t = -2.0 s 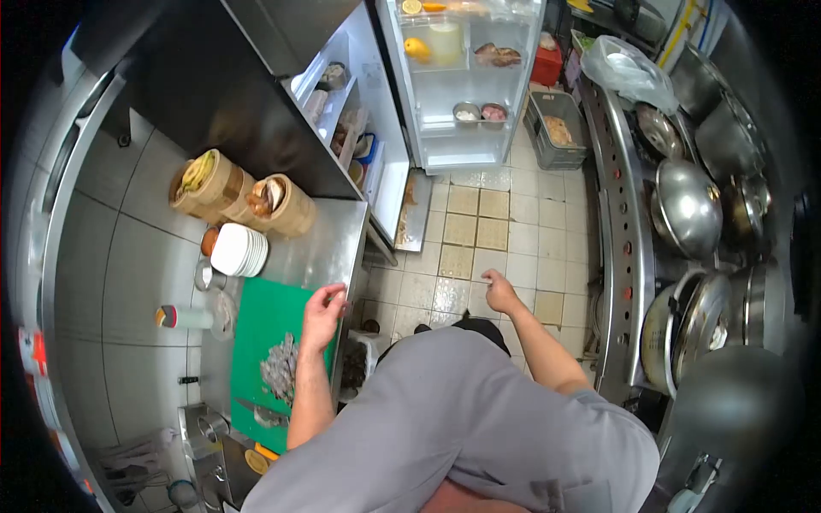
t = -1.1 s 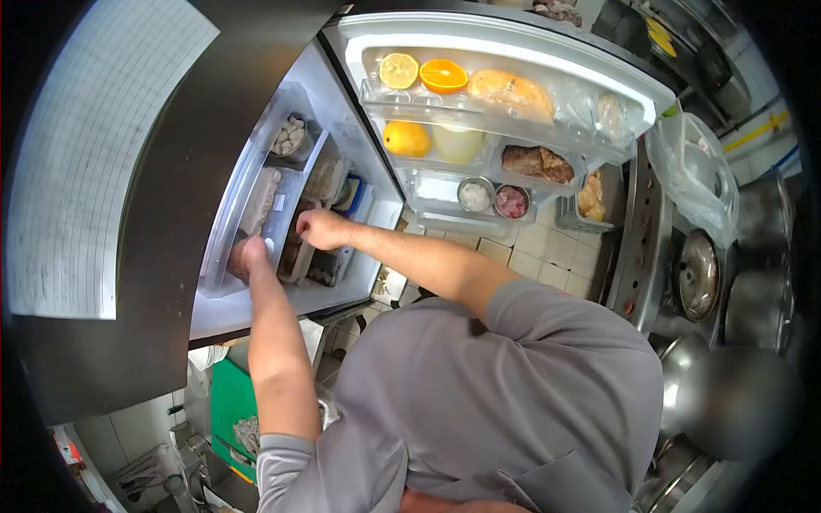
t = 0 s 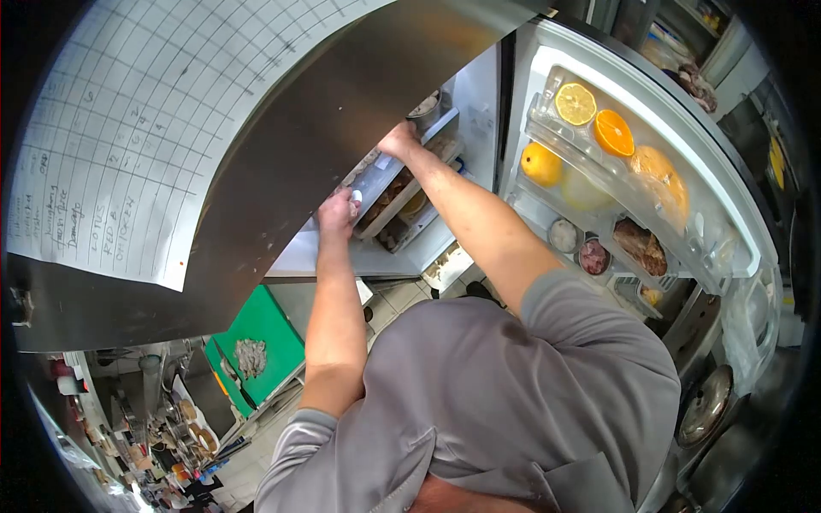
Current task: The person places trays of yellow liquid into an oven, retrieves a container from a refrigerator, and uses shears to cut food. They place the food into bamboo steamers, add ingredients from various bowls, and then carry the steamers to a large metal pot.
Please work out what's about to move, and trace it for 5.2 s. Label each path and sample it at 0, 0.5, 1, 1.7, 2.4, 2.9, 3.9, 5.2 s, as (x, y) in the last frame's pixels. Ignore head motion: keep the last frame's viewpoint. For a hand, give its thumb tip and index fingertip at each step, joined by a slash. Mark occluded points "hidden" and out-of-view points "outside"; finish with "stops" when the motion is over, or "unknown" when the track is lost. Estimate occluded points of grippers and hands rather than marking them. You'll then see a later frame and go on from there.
refrigerator door: (622, 186) (622, 186) (622, 186) (622, 186) (622, 186) (571, 234) hidden hidden
handful of dumplings: hidden hidden hidden (351, 351) (306, 435) (256, 441) (200, 468) (182, 453)
left hand: (351, 186)/(335, 175) (352, 185)/(340, 174) (352, 186)/(342, 173) (331, 324)/(348, 309) (287, 417)/(294, 412) (245, 439)/(244, 431) (198, 468)/(199, 462) (179, 450)/(182, 448)
right hand: (374, 125)/(377, 117) (368, 127)/(367, 115) (351, 136)/(357, 129) (368, 311)/(362, 297) (550, 311)/(572, 294) (603, 234)/(624, 226) (195, 457)/(195, 455) (184, 414)/(185, 413)

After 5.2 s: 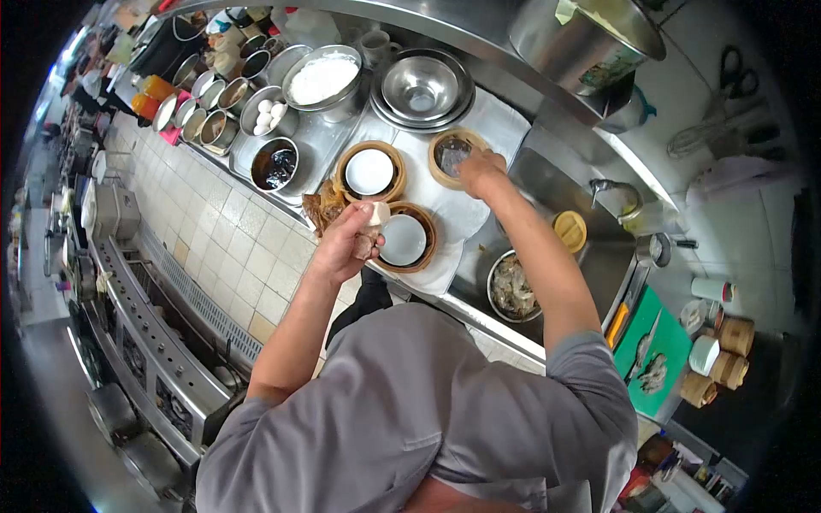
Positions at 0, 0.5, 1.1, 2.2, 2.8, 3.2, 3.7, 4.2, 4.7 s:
handful of dumplings: (372, 226) (399, 169) hidden (453, 156) stops
left hand: (365, 200)/(376, 203) (400, 150)/(404, 148) (448, 149)/(450, 140) (446, 165)/(435, 153) (452, 167)/(444, 160) (459, 168)/(453, 158) (518, 232)/(516, 211) (598, 213)/(598, 218) (573, 226)/(571, 230)
right hand: (474, 176)/(461, 162) (476, 170)/(478, 150) (482, 152)/(486, 138) (475, 174)/(479, 161) (478, 168)/(482, 157) (615, 210)/(608, 205) (611, 213)/(604, 208) (606, 220)/(596, 211) (604, 197)/(600, 196)

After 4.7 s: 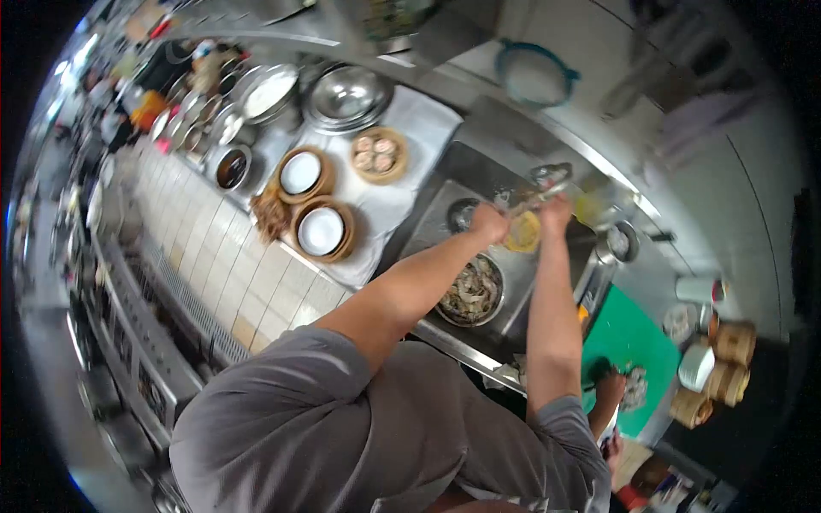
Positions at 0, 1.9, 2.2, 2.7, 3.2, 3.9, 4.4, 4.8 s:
black-handled kitchen shears: outside outside outside (652, 3) (658, 9) (637, 38) (629, 100) (585, 218)
left hand: (506, 217)/(504, 221) (303, 431)/(299, 429) (281, 403)/(274, 399) (259, 299)/(264, 286) outside unknown
right hand: (547, 185)/(543, 185) (631, 1)/outside outside (665, 7)/(655, 5) (667, 3)/(646, 2) (645, 26)/(614, 39) (640, 90)/(612, 96) (579, 191)/(581, 179)

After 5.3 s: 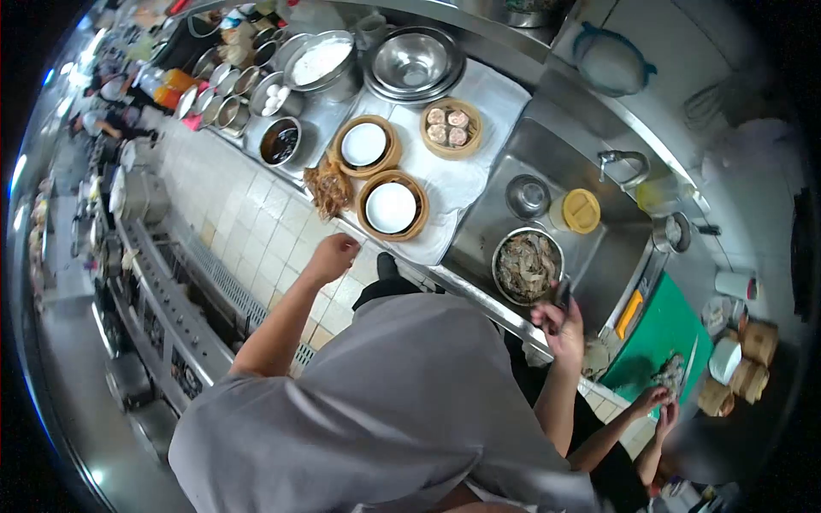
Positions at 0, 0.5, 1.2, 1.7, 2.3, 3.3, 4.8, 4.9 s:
black-handled kitchen shears: (559, 301) (437, 219) (474, 247) (371, 279) (355, 249) (340, 245) (368, 275) (367, 275)
bamboo steamer with white plate: (391, 206) (397, 203) (429, 194) stops
plastic bag of brown food: (333, 195) (333, 195) (343, 193) (359, 206) (365, 216) stops
left hand: (365, 241)/(363, 239) (359, 201)/(363, 201) (333, 174)/(328, 174) (346, 195)/(345, 189) (361, 204)/(358, 199) (340, 176)/(340, 176) (319, 182)/(320, 183) (320, 191)/(320, 180)
right hand: (548, 298)/(553, 277) (432, 213)/(452, 198) (467, 259)/(483, 238) (384, 304)/(400, 280) (366, 262)/(393, 234) (344, 257)/(372, 236) (362, 285)/(384, 276) (364, 284)/(384, 275)

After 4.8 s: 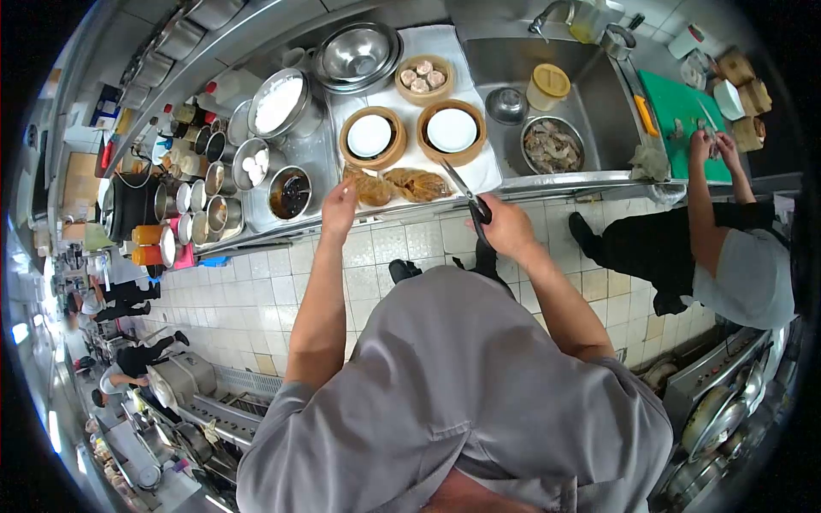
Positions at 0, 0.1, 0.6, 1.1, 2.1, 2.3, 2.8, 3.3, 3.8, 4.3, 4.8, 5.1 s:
black-handled kitchen shears: (472, 201) (471, 202) (465, 199) (417, 212) (371, 193) (444, 187) (481, 190) (536, 168) (507, 172) (492, 142) outside hidden
plastic bag of brown food: (369, 187) (366, 187) (369, 197) (369, 189) (352, 200) stops
left hand: (355, 188)/(355, 191) (361, 197)/(352, 192) (346, 186)/(343, 190) (350, 182)/(348, 182) (309, 168)/(312, 173) (296, 189)/(300, 191) (436, 188)/(440, 178) (541, 169)/(539, 168) (500, 175)/(505, 168) (485, 146)/(487, 141) (549, 59)/(532, 12) (485, 133)/(456, 95)
right hand: (470, 221)/(481, 201) (471, 220)/(479, 201) (461, 219)/(473, 193) (434, 225)/(428, 191) (387, 197)/(381, 171) (448, 204)/(446, 176) (486, 205)/(478, 173) (545, 177)/(533, 180) (579, 231)/(574, 231) (628, 200)/(621, 201) outside unknown

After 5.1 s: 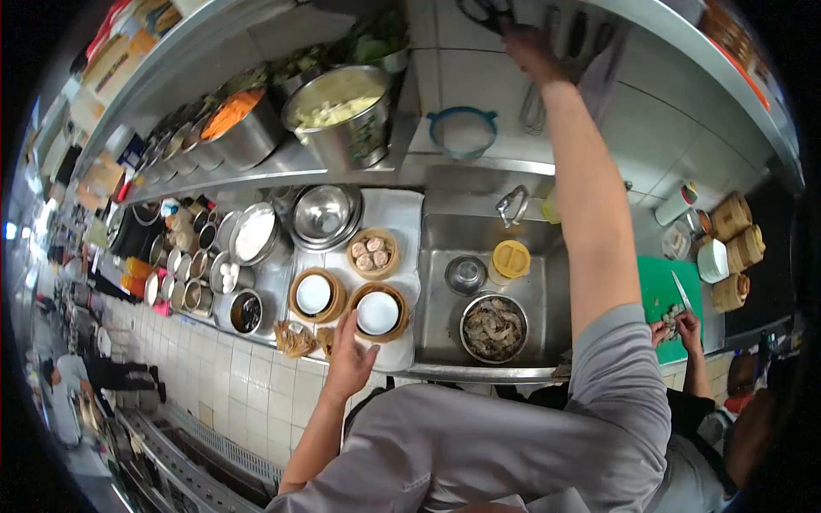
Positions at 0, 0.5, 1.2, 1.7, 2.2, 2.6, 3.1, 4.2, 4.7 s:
plastic bag of brown food: (326, 340) (326, 340) (307, 345) (311, 336) (371, 292) (370, 305) (368, 305) (367, 305) (356, 304)
left hand: (374, 345)/(355, 310) (282, 366)/(276, 355) (288, 327)/(319, 340) (290, 314)/(313, 317) (366, 306)/(357, 281) (344, 311)/(346, 302) (354, 311)/(350, 289) (341, 304)/(344, 299) (342, 294)/(345, 291)
right hand: (500, 20)/(503, 39) (350, 325)/(353, 315) (302, 353)/(301, 351) (381, 299)/(393, 297) (375, 287)/(369, 282) (390, 300)/(390, 295) (389, 301)/(386, 297) (381, 304)/(379, 301) (352, 300)/(350, 293)

